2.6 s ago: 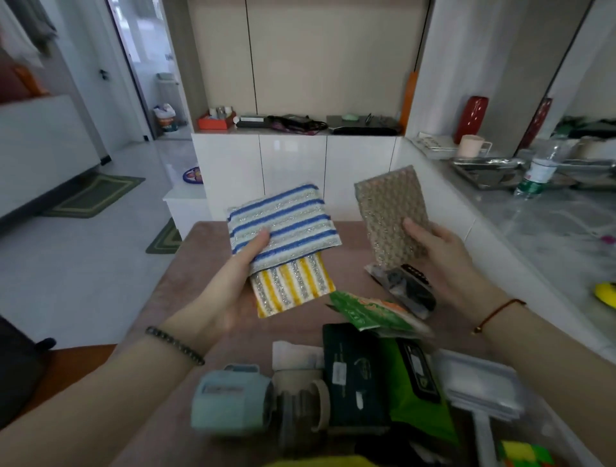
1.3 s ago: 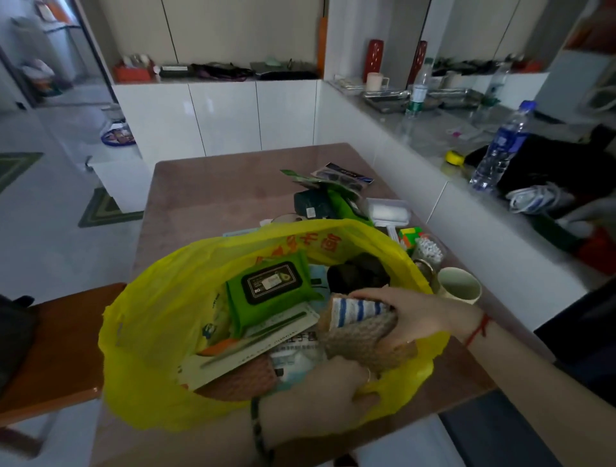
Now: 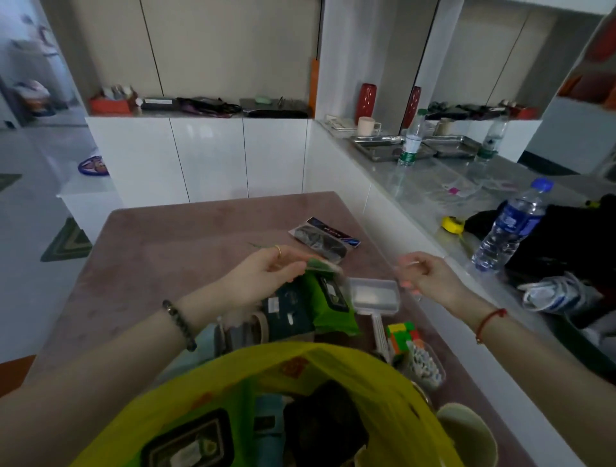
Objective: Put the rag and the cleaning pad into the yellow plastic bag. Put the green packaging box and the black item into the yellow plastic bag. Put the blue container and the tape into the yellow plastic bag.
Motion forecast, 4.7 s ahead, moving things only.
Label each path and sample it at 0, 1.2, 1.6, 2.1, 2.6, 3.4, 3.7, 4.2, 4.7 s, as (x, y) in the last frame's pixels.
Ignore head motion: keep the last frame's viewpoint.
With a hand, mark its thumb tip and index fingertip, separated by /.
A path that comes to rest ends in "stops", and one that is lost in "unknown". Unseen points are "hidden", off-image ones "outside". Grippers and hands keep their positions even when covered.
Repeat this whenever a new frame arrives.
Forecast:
green disposable glove packet: (313, 263) (284, 248) (273, 190) (259, 330) (242, 399) (284, 445) (248, 426) (244, 446) (244, 446)
packaged black eye mask: (324, 239) (354, 200) (418, 137) (280, 291) (270, 377) outside outside stops
light blue plastic mug: (193, 351) (193, 351) (193, 351) (193, 351) (193, 351) (193, 351) (193, 351) (188, 347) (161, 324)
translucent gray cup with beige rim: (243, 329) (243, 329) (243, 329) (243, 329) (243, 329) (243, 329) (243, 329) (242, 331) (236, 302)
yellow plastic bag: (274, 414) (274, 414) (274, 414) (274, 414) (274, 414) (276, 449) (261, 448) (240, 448) (240, 448)
left hand: (304, 262)/(314, 259) (282, 216)/(280, 214) (240, 173)/(239, 156) (219, 325)/(229, 287) (201, 416)/(217, 406) outside unknown
right hand: (399, 273)/(397, 264) (345, 197)/(342, 203) (432, 128)/(390, 116) (261, 346)/(261, 305) outside/(237, 414) outside/(174, 406) outside/(216, 417) (247, 313)/(255, 306) (251, 289)/(252, 277)

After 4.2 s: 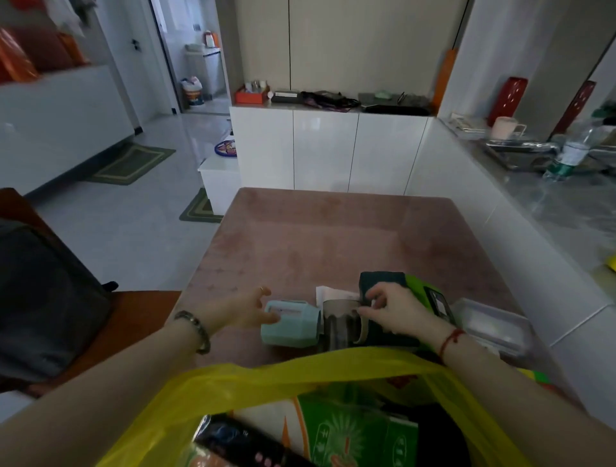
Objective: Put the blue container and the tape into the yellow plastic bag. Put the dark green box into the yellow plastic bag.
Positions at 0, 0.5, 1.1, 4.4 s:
light blue plastic mug: (291, 324) (277, 297) (370, 424) outside
translucent gray cup with beige rim: (343, 324) (344, 295) (457, 417) (380, 383)
dark green tissue pack: (385, 308) (385, 308) hidden outside
yellow plastic bag: (313, 419) (313, 419) (313, 419) (355, 458)
left hand: (282, 314)/(269, 290) (276, 282)/(277, 276) outside/(373, 459) (205, 372)/(200, 364)
right hand: (356, 309)/(363, 304) (365, 287)/(367, 275) outside outside/(215, 454)

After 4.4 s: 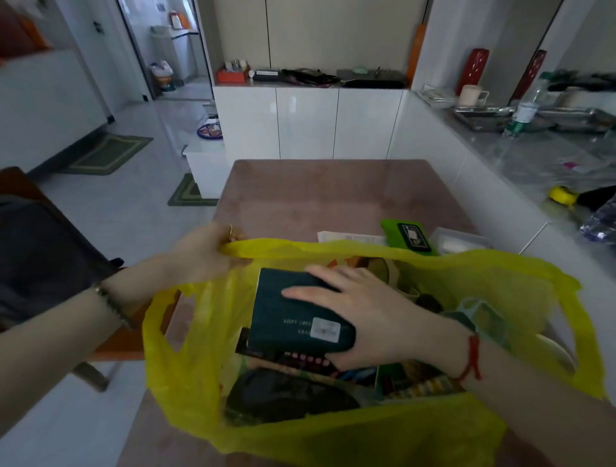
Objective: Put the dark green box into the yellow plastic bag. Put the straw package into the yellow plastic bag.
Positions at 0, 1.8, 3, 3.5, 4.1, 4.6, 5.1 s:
dark green tissue pack: (300, 312) (290, 326) stops
bright green wet wipes pack: (408, 238) (408, 238) (455, 117) (429, 165) (367, 282) stops
white packet of colored straws: (351, 239) (351, 239) (349, 181) (346, 186) (335, 199) (505, 133) (356, 283)
yellow plastic bag: (361, 351) (357, 324) stops
left hand: (255, 258)/(251, 254) (279, 160)/(272, 175) (335, 200)/(324, 180) unknown
right hand: (322, 354)/(280, 284) (532, 144)/(512, 190) (446, 157)/(451, 119) unknown

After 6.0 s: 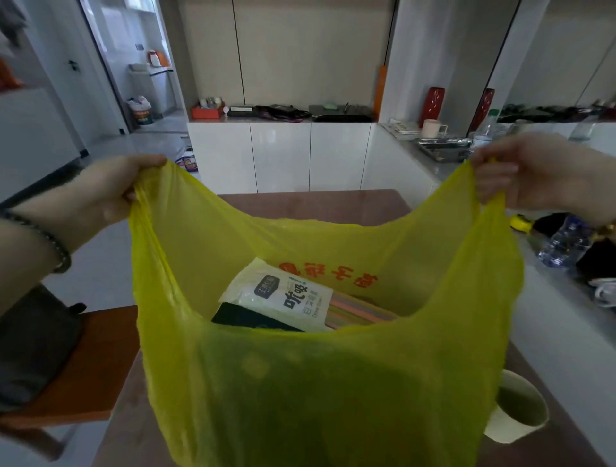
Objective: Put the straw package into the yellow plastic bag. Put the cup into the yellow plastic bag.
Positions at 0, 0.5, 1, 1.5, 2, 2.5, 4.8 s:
yellow plastic bag: (322, 332) (284, 270) (288, 284) (289, 276) (296, 274) (280, 273) (301, 287)
packaged black eye mask: hidden hidden hidden (419, 298) (447, 226) (491, 112) (357, 299)
cream mug with gold handle: (515, 408) (515, 408) (515, 408) (515, 408) (515, 408) (515, 408) (304, 232)
right hand: (469, 153)/(485, 153) (409, 104)/(394, 108) (447, 152)/(430, 184) (429, 298)/(432, 291) (395, 295)/(401, 301) (474, 156)/(481, 145) (301, 269)/(302, 194)

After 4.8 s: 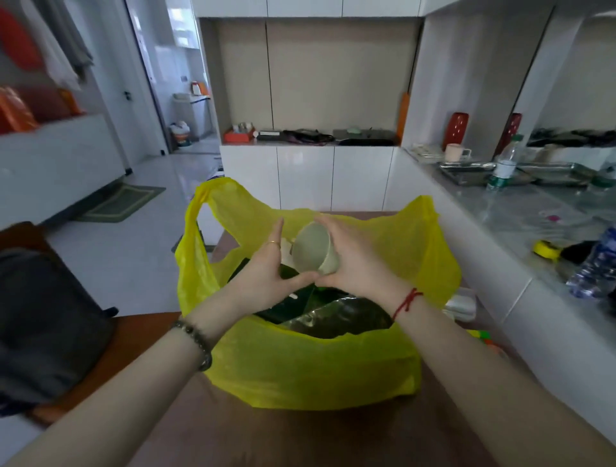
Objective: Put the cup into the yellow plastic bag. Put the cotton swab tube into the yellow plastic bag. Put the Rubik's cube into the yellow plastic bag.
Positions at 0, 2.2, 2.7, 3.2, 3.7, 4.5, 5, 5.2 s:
cream mug with gold handle: (315, 248) (328, 314) stops
clear tub of cotton swabs: hidden (533, 317) (369, 245) (359, 295) (367, 300) stops
Rubik's cube: (484, 339) (484, 339) (484, 339) (484, 339) (484, 339) (497, 330) (489, 239) (376, 222)
left hand: (319, 273)/(286, 216) (523, 309)/(509, 298) (340, 225)/(335, 220) (336, 239)/(333, 237) (529, 315)/(535, 323) (491, 320)/(485, 316) (510, 253)/(482, 207) (382, 216)/(363, 184)

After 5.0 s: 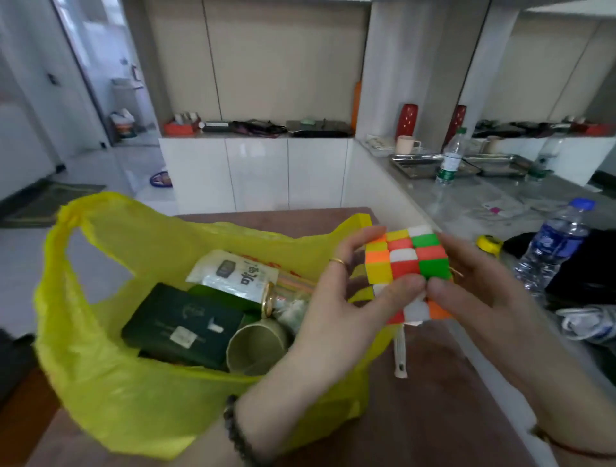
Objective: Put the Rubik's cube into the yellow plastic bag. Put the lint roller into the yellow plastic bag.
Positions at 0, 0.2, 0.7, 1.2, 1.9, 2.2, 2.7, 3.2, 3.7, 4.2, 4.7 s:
yellow plastic bag: (212, 327) (212, 327) (212, 327) (212, 327) (212, 327) (212, 327) (212, 327) (212, 327) (251, 333) (257, 310) (264, 292)
Rubik's cube: (408, 275) (281, 248) (232, 295) (246, 294) stops
white lint roller with clear cover: (399, 351) (399, 351) (399, 351) (399, 351) (394, 307) (400, 292) (436, 132) (191, 246) (171, 278) stops
left hand: (431, 295)/(403, 230) (281, 245)/(267, 198) (203, 256)/(193, 232) (411, 262)/(412, 242) (391, 352)/(395, 352) (409, 339)/(416, 332) (441, 278)/(431, 228) (118, 250)/(74, 187) (69, 193)/(74, 194) (80, 119)/(92, 127) (97, 99)/(119, 120)
right hand: (438, 304)/(406, 239) (277, 254)/(283, 214) (215, 306)/(225, 269) (407, 231)/(408, 217) (392, 346)/(398, 336) (405, 345)/(401, 332) (436, 243)/(421, 206) (242, 280)/(228, 291) (289, 263)/(290, 218) (359, 156)/(354, 160) (343, 136)/(341, 143)

